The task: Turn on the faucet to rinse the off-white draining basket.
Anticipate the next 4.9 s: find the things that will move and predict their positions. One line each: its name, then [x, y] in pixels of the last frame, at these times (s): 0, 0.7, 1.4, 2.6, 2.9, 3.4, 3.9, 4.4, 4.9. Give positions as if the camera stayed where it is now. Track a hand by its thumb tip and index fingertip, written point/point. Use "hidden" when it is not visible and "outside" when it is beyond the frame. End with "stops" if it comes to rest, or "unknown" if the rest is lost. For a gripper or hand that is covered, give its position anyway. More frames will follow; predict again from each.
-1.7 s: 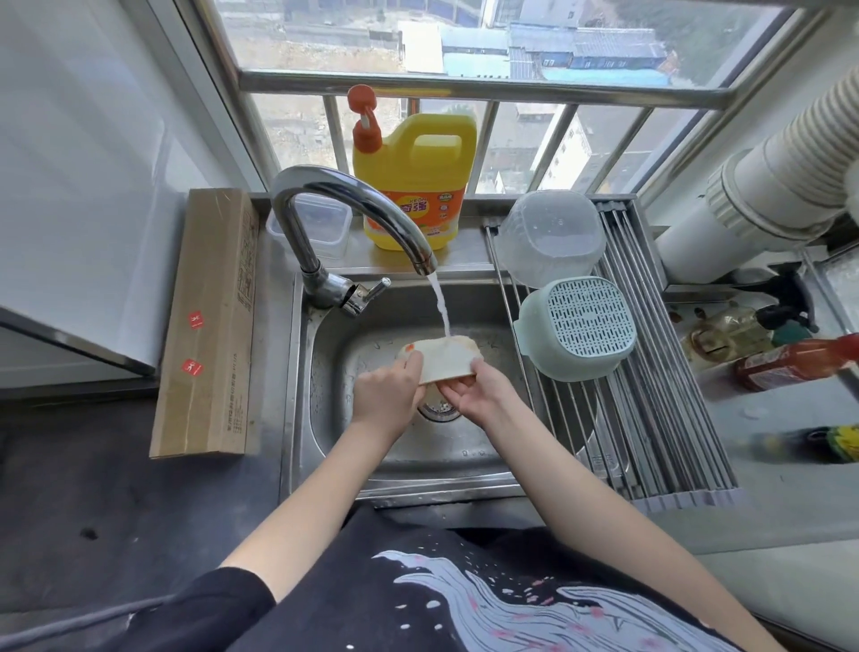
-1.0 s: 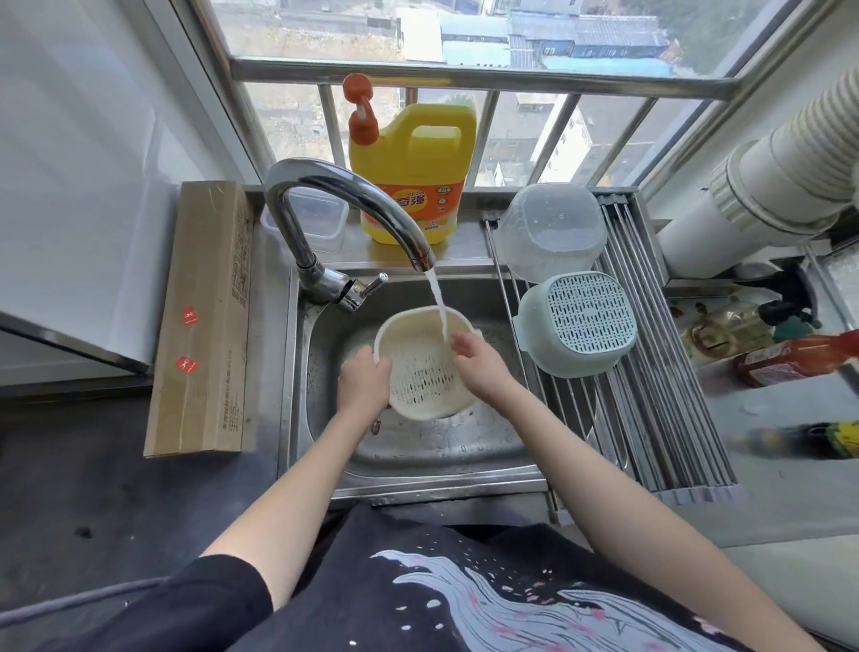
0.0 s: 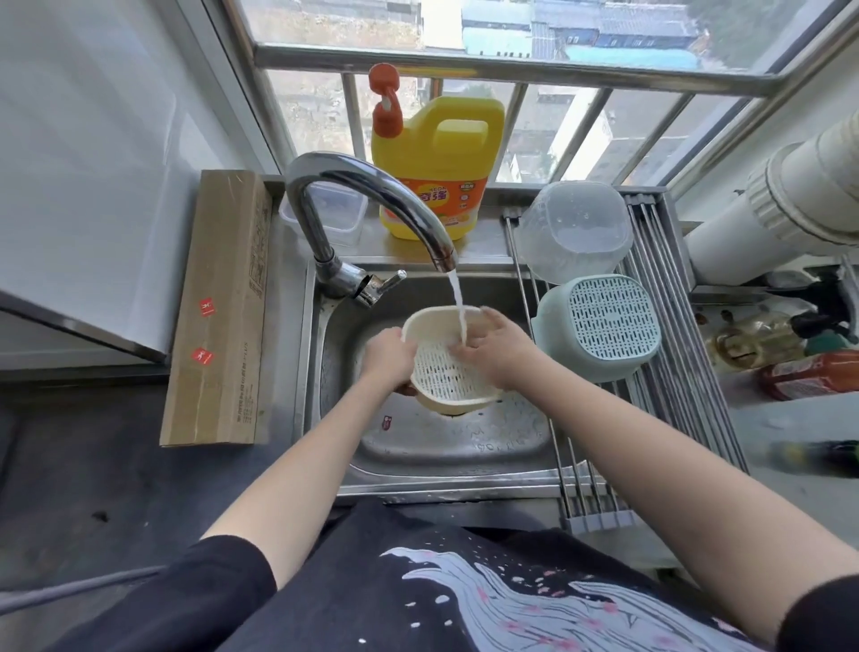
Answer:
off-white draining basket: [448, 359] [494, 297] [500, 340] [469, 329] [446, 320] [459, 355] [441, 335] [439, 362] [431, 334]
left hand: [410, 339]/[414, 350] [447, 326]/[450, 318] [453, 354]/[462, 368] [424, 338]/[425, 341] [397, 331]/[405, 332] [421, 339]/[428, 346] [399, 333]/[404, 339] [404, 304]/[401, 314] [434, 289]/[443, 309]
right hand: [465, 353]/[457, 337] [458, 354]/[457, 310] [473, 360]/[456, 361] [436, 366]/[411, 362] [451, 371]/[450, 376] [469, 394]/[452, 364] [429, 389]/[419, 385] [461, 310]/[464, 330] [476, 301]/[464, 293]

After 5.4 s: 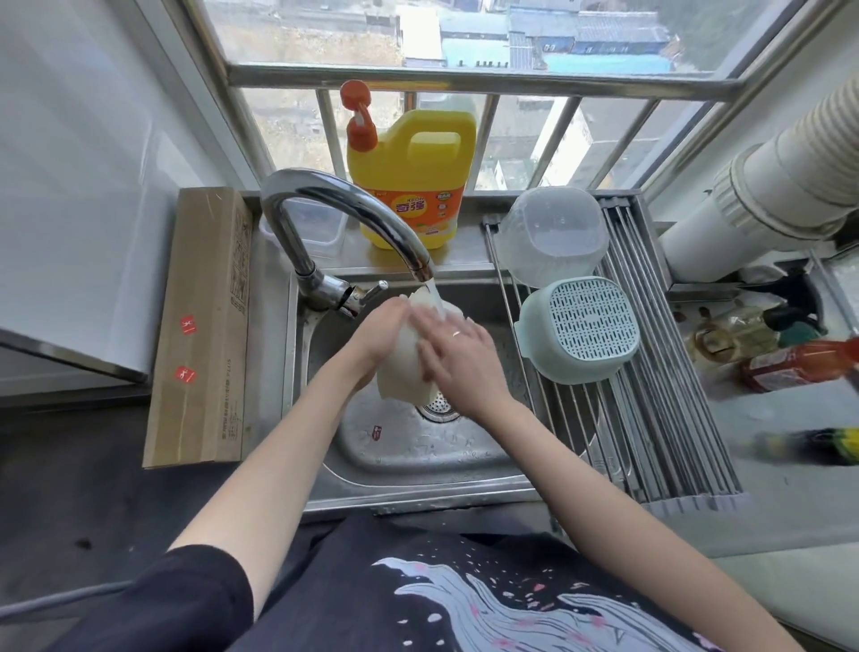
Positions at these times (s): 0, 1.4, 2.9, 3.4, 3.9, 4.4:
off-white draining basket: [409, 354] [420, 359] [412, 347] [408, 353] [412, 354] [405, 378]
left hand: [410, 296]/[428, 313] [422, 299]/[413, 318] [423, 294]/[430, 302] [416, 324]/[435, 313] [416, 309]/[428, 308] [405, 326]/[411, 325]
right hand: [429, 333]/[418, 302] [465, 308]/[454, 311] [434, 305]/[437, 296] [464, 293]/[446, 305] [419, 332]/[432, 295] [400, 342]/[410, 317]

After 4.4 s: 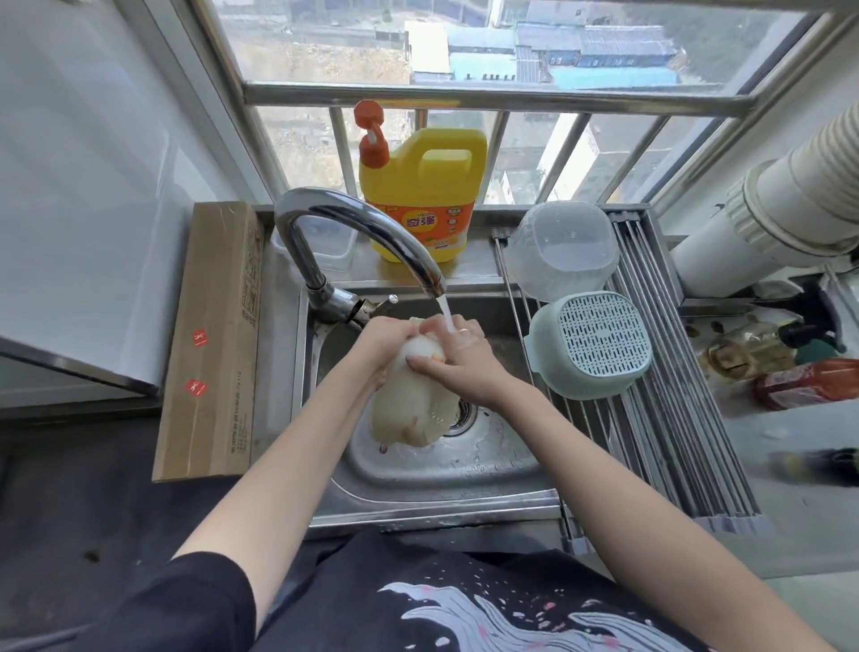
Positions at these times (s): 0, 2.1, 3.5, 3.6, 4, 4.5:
off-white draining basket: [413, 393] [420, 382] [448, 376] [438, 377] [426, 357] [404, 379]
left hand: [413, 340]/[420, 340] [418, 312]/[418, 315] [414, 384]/[440, 350] [398, 401]/[439, 367] [396, 396]/[427, 380] [408, 328]/[427, 336]
right hand: [410, 357]/[419, 331] [429, 343]/[425, 317] [513, 324]/[495, 322] [503, 327]/[484, 318] [426, 347]/[458, 299] [412, 350]/[406, 327]

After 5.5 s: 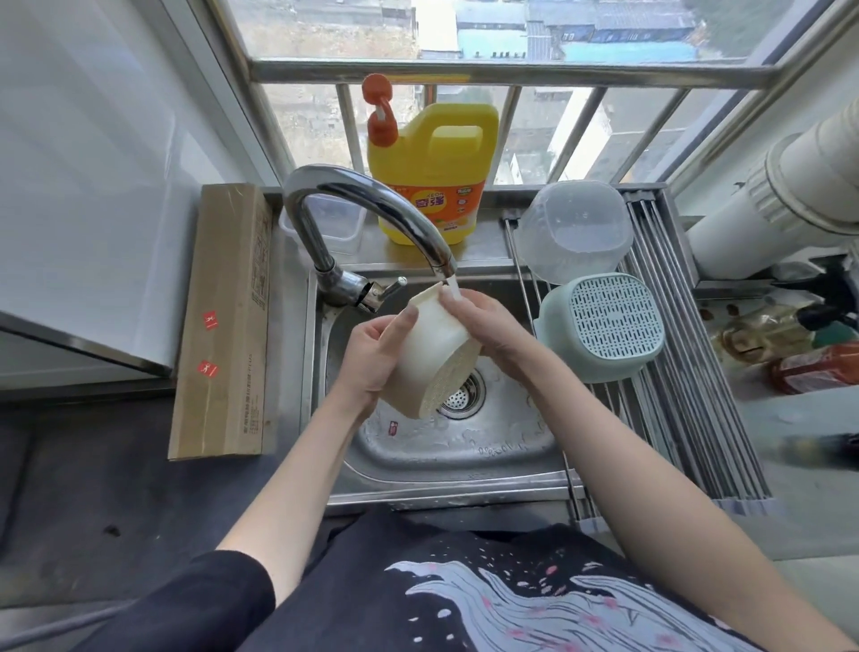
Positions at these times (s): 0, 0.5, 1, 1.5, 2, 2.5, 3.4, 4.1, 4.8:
off-white draining basket: [429, 352] [428, 355] [429, 354] [433, 346] [430, 346] [441, 352] [454, 347] [430, 347] [431, 338]
left hand: [418, 307]/[423, 339] [423, 304]/[399, 348] [428, 307]/[389, 346] [430, 318]/[423, 337] [402, 306]/[392, 355] [423, 303]/[425, 345] [473, 344]/[460, 308] [416, 319]/[446, 323] [372, 295]/[420, 290]
right hand: [436, 291]/[433, 297] [456, 300]/[449, 307] [472, 295]/[462, 306] [462, 297]/[456, 304] [510, 325]/[504, 313] [454, 308]/[449, 300] [487, 310]/[463, 334] [479, 299]/[455, 295] [462, 291]/[449, 279]

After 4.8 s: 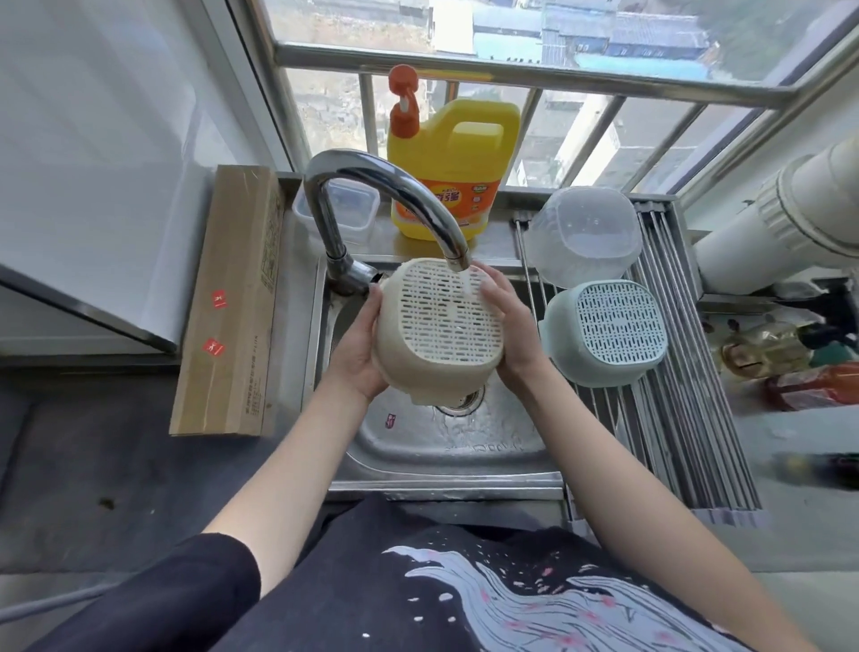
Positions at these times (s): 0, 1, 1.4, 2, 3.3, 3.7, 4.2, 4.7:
off-white draining basket: [439, 331] [467, 324] [461, 333] [461, 307] [473, 326] [456, 354] [429, 336] [473, 348]
left hand: [384, 285]/[431, 282] [483, 298]/[473, 283] [471, 305]/[463, 316] [467, 290]/[468, 311] [469, 293]/[455, 329] [470, 320]/[455, 338] [443, 397]/[433, 372] [415, 358]/[438, 357]
right hand: [473, 286]/[460, 274] [472, 326]/[496, 314] [488, 333]/[478, 334] [484, 287]/[497, 278] [500, 335]/[470, 322] [521, 310]/[480, 315] [477, 328]/[461, 327] [512, 380]/[517, 359]

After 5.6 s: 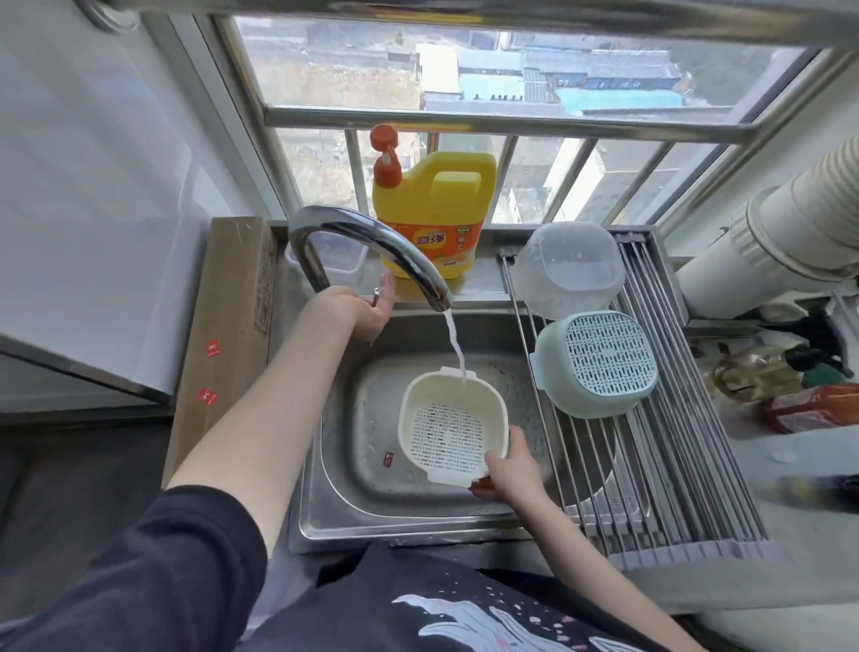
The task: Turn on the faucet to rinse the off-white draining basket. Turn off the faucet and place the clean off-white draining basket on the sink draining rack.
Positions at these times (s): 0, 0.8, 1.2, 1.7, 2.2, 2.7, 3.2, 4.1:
off-white draining basket: [452, 426] [455, 393] [450, 427] [476, 405] [452, 442] [467, 439] [523, 455] [634, 483]
left hand: [352, 301]/[383, 301] [400, 382]/[424, 402] [403, 443]/[396, 371] [428, 417]/[431, 408] [403, 432]/[415, 439] [395, 447]/[403, 446] [459, 437]/[468, 443] [553, 521]/[565, 458]
right hand: [496, 456]/[494, 429] [484, 437]/[493, 393] [527, 417]/[496, 407] [519, 418]/[484, 408] [503, 415]/[484, 442] [508, 423]/[495, 419] [598, 431]/[597, 427] [701, 458]/[681, 466]

